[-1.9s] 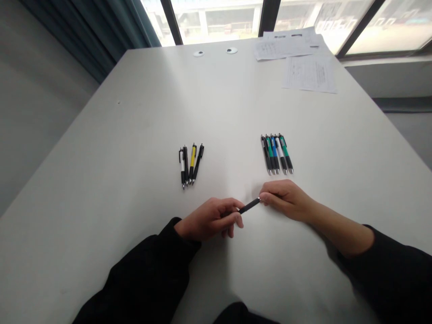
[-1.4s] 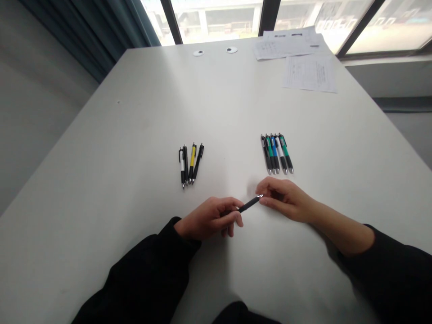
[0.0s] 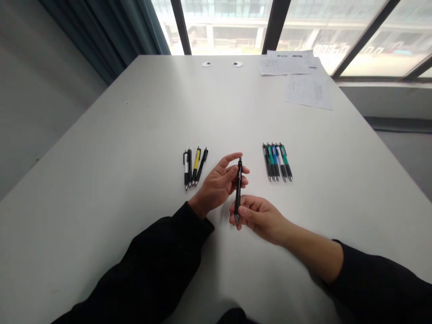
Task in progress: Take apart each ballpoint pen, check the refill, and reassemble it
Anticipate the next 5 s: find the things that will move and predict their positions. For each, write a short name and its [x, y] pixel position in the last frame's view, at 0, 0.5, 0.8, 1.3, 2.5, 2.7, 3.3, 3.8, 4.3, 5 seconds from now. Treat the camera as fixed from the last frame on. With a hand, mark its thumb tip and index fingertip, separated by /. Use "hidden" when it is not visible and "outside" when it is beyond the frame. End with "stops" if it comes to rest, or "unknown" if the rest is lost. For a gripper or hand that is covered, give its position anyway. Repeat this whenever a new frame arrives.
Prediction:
black ballpoint pen: [238, 190] [237, 187] [238, 179] [246, 170] [266, 157] stops
black ballpoint pen: [202, 166] [202, 166] [202, 166] [202, 166] [202, 166] [202, 166] [202, 166] [203, 162] [239, 181] [249, 168]
left hand: [239, 167]/[241, 155] [240, 168]/[241, 159] [238, 166]/[233, 157] [230, 161]/[222, 156] [232, 165]/[232, 169] [233, 165]/[234, 170] [235, 168]/[235, 173] [206, 163]/[203, 159] [235, 183]/[235, 183] [224, 168]/[223, 164]
right hand: [240, 209]/[232, 211] [239, 205]/[235, 203] [237, 205]/[241, 217] [252, 197]/[257, 205] [264, 181]/[271, 192] [264, 181]/[271, 192] [263, 182]/[270, 192] [262, 184]/[271, 197] [264, 184]/[262, 175] [276, 173]/[275, 170]

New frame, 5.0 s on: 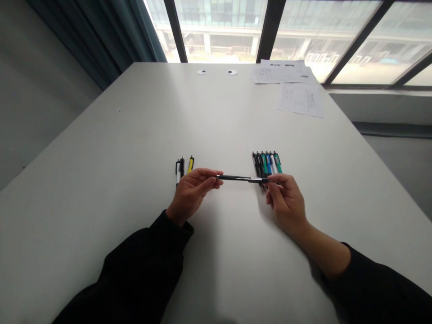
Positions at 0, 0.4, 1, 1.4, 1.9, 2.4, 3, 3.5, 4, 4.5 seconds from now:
black ballpoint pen: [242, 179] [242, 180] [241, 182] [241, 185] [241, 186] [242, 188] [241, 192] [242, 190] [238, 187] [229, 233]
left hand: [217, 180]/[215, 175] [217, 178]/[217, 178] [214, 178]/[216, 183] [214, 179]/[216, 188] [213, 178]/[215, 193] [214, 178]/[210, 199] [214, 179]/[207, 204] [217, 179]/[215, 200] [214, 173]/[220, 177] [251, 212]/[242, 221]
right hand: [269, 184]/[268, 180] [272, 182]/[270, 181] [271, 183]/[268, 188] [271, 184]/[269, 194] [271, 184]/[272, 202] [272, 185]/[270, 205] [275, 188]/[273, 212] [272, 185]/[276, 208] [263, 201]/[263, 210] [256, 206]/[258, 220]

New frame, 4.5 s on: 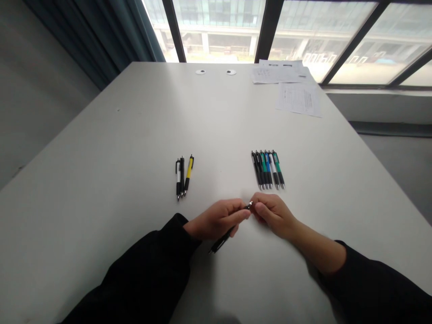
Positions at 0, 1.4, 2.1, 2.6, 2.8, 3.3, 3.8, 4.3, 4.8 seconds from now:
black ballpoint pen: [229, 230] [232, 216] [231, 216] [220, 208] [220, 209] [223, 214] [218, 210] [218, 211] [216, 213]
thin pen refill: hidden hidden hidden hidden hidden hidden [239, 194] [240, 195] [247, 203]
left hand: [251, 210]/[242, 219] [245, 203]/[243, 204] [244, 203]/[248, 206] [234, 187]/[236, 189] [237, 190]/[238, 193] [244, 206]/[248, 212] [237, 200]/[233, 208] [238, 202]/[235, 210] [239, 211]/[234, 217]
right hand: [256, 204]/[257, 218] [248, 206]/[247, 205] [253, 198]/[253, 196] [249, 203]/[243, 200] [248, 203]/[244, 196] [252, 200]/[252, 203] [251, 197]/[248, 197] [253, 198]/[247, 193] [263, 201]/[260, 203]

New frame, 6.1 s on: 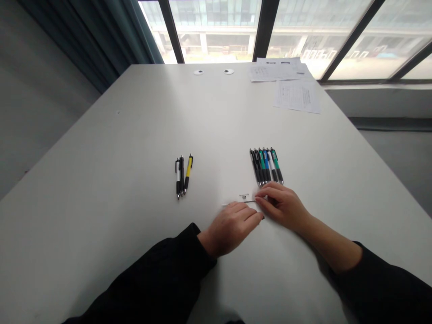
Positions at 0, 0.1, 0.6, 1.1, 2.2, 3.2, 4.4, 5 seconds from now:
black ballpoint pen: [244, 216] [245, 216] [240, 217] [240, 217] [225, 199] [239, 206] [242, 214] [242, 212]
thin pen refill: [243, 202] [243, 202] [242, 203] [242, 203] [255, 191] [272, 187] [260, 204] [259, 202]
left hand: [259, 222]/[260, 220] [261, 223]/[261, 219] [212, 178]/[215, 187] [207, 172]/[211, 181] [227, 198]/[226, 201] [243, 206]/[245, 213] [249, 215]/[246, 223] [246, 211]/[245, 219]
right hand: [259, 199]/[257, 200] [259, 199]/[256, 201] [260, 197]/[258, 199] [261, 196]/[258, 199] [268, 192]/[267, 191] [285, 177]/[282, 177] [262, 205]/[262, 206] [260, 203]/[260, 208]

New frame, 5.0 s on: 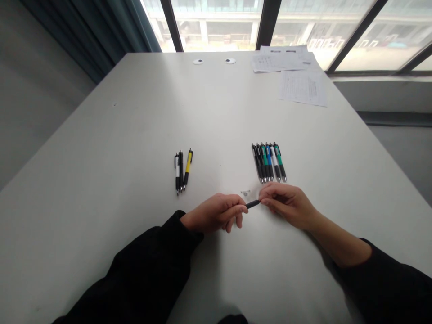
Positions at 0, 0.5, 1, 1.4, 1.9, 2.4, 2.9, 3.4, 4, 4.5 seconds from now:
black ballpoint pen: [243, 209] [242, 207] [239, 207] [245, 202] [246, 197] [240, 193] [228, 189] [230, 190] [237, 196] [239, 198]
thin pen refill: [261, 200] hidden hidden hidden hidden hidden [234, 163] [244, 173] [252, 187] [255, 189]
small pen spring: [246, 191] [246, 191] hidden hidden hidden hidden hidden hidden [262, 182] [260, 184]
left hand: [247, 208]/[246, 216] [251, 211]/[245, 210] [250, 208]/[244, 208] [250, 201]/[251, 206] [250, 197]/[250, 205] [244, 195]/[244, 193] [229, 182]/[237, 175] [235, 187]/[239, 186] [243, 197]/[245, 202] [245, 199]/[246, 203]
right hand: [262, 201]/[262, 205] [261, 196]/[262, 198] [261, 195]/[260, 192] [263, 191]/[263, 190] [267, 186]/[267, 190] [264, 192]/[262, 184] [251, 193]/[246, 192] [256, 187]/[256, 188] [269, 182]/[267, 181] [267, 187]/[263, 185]

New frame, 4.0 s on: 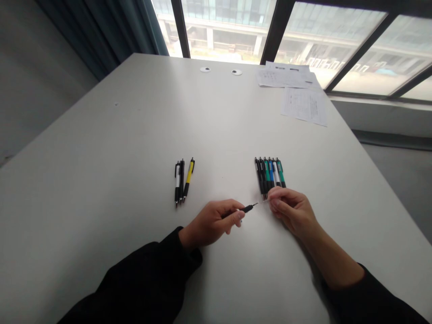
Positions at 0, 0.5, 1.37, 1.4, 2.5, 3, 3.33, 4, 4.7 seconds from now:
black ballpoint pen: [239, 212] [240, 214] [240, 214] [240, 213] [231, 228] [230, 228] [231, 227] [239, 225] [241, 226]
silver pen tip cone: hidden hidden hidden hidden [259, 203] [256, 208] [253, 210] hidden hidden
left hand: [246, 214]/[246, 218] [247, 216]/[247, 219] [247, 215]/[248, 217] [246, 214]/[248, 216] [248, 217]/[253, 208] [248, 219]/[250, 211] [247, 218]/[249, 212] [249, 225]/[243, 224] [247, 228]/[241, 226]
right hand: [272, 200]/[270, 198] [269, 205]/[265, 202] [258, 214]/[254, 197] [258, 215]/[253, 195] [262, 204]/[259, 199] [259, 208]/[254, 204] [258, 210]/[253, 207] [249, 213]/[261, 229] [253, 219]/[258, 236]

